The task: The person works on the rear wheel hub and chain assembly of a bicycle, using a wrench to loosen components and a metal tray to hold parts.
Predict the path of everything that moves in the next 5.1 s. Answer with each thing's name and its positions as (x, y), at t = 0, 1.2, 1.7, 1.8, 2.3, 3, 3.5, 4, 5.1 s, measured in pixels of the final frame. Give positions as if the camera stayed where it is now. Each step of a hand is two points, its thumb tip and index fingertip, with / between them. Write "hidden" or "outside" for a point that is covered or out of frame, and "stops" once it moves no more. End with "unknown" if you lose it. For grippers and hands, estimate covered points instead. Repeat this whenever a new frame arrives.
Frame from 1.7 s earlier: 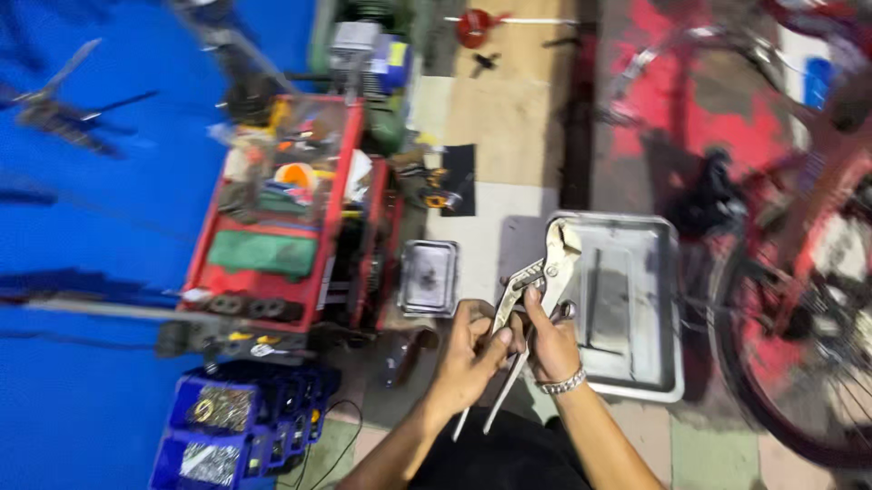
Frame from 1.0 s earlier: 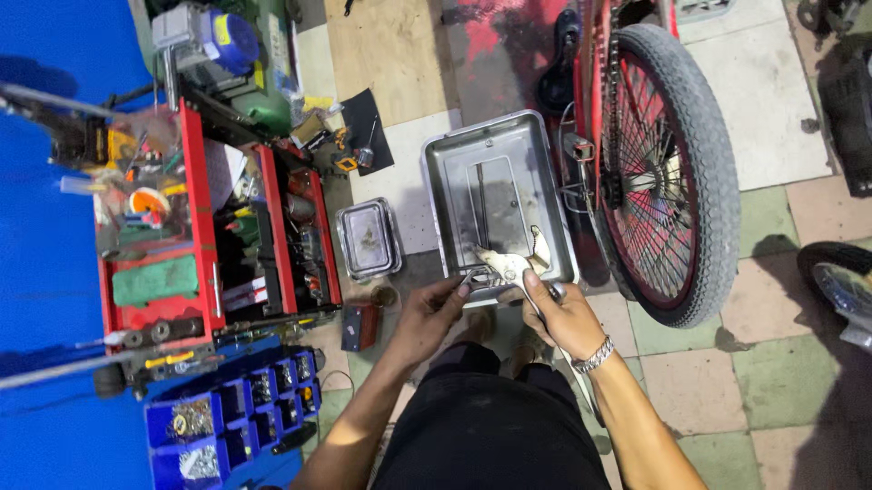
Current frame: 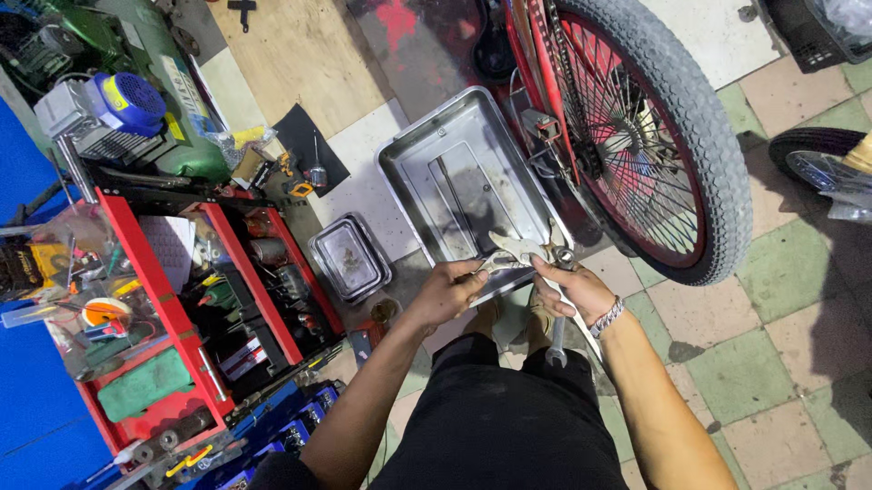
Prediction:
silver tongue-and-groove pliers: (545, 279) (578, 277) (587, 263) (590, 269) (609, 260) (601, 252) (611, 248) (616, 252) (607, 254)
steel combination wrench: (560, 308) (588, 251) (588, 228) (588, 231) (600, 230) outside (845, 76) (746, 97) (652, 157)
left hand: (485, 276)/(489, 275) (619, 336)/(601, 300) (640, 333)/(602, 281) (644, 331)/(608, 279) (676, 304)/(603, 258) (634, 286)/(626, 280) (636, 276)/(643, 277) (643, 274)/(649, 270) (635, 286)/(639, 275)
right hand: (537, 260)/(541, 280) (550, 259)/(549, 245) (566, 252)/(571, 220) (567, 251)/(572, 220) (583, 230)/(586, 234) outside/(828, 179) outside/(836, 69) (746, 73)/(740, 91) (640, 137)/(637, 145)

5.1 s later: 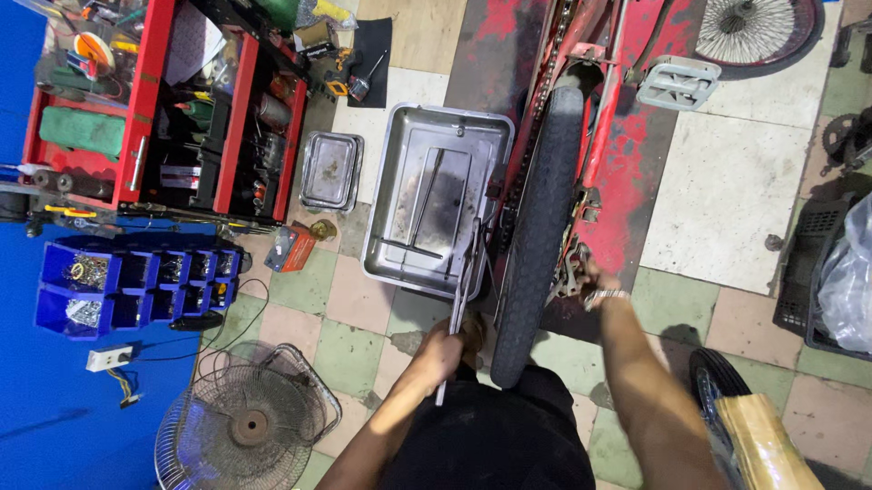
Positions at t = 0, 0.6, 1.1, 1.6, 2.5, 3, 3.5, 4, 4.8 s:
steel combination wrench: (585, 269) (641, 230) (599, 303) (602, 232) (593, 301) (601, 232) (617, 269) (583, 296) (618, 245)
left hand: (456, 340)/(470, 336) (456, 334)/(465, 338) (456, 339)/(463, 339) (449, 349)/(450, 347) (453, 348)/(451, 332) (447, 346)/(448, 333) (452, 345)/(454, 332) (445, 350)/(447, 332) (445, 347)/(445, 334)
right hand: (588, 248)/(581, 251) (691, 203)/(679, 199) (626, 347)/(613, 333) (619, 180)/(604, 199) (629, 335)/(603, 328) (626, 169)/(609, 191) (679, 270)/(633, 287) (602, 309)/(582, 305) (686, 200)/(646, 229)

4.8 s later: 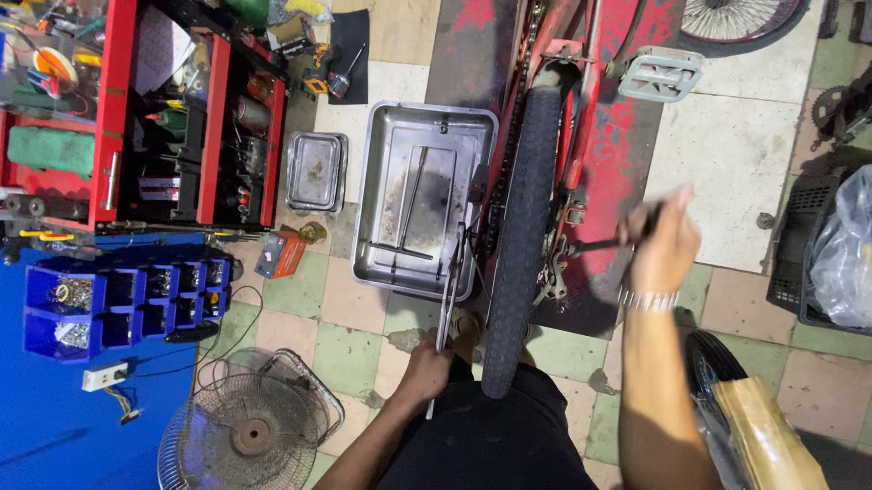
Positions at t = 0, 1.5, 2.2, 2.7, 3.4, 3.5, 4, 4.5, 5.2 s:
steel combination wrench: (616, 242) (620, 286) (583, 239) (610, 288) (584, 243) (591, 226) (595, 297) (591, 244) (590, 275)
right hand: (684, 192)/(644, 224) (689, 309)/(639, 303) (597, 170)/(584, 184) (686, 308)/(636, 319) (597, 185)/(583, 191) (617, 154)/(604, 170) (644, 332)/(607, 309) (602, 186)/(590, 198) (626, 274)/(604, 270)

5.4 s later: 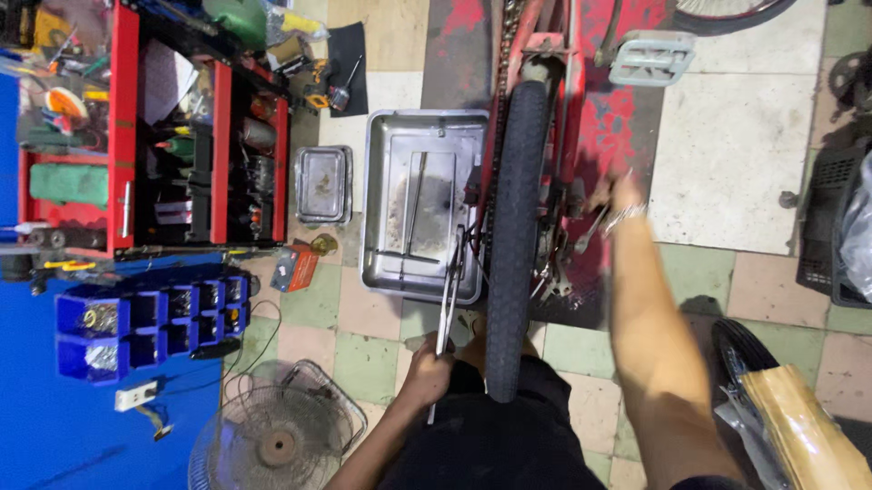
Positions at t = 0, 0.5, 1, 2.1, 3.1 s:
silver tongue-and-groove pliers: (447, 312) (449, 306) (446, 307) (436, 320) (430, 320)
steel combination wrench: (597, 222) (611, 279) (635, 225) (604, 232) (645, 294)
left hand: (446, 355)/(449, 346) (448, 352)/(449, 341) (446, 351)/(448, 340) (445, 349)/(452, 336) (437, 345)/(441, 327)
right hand: (627, 152)/(604, 173) (652, 290)/(626, 280) (666, 178)/(634, 204) (584, 239)/(584, 248) (623, 263)/(622, 263)

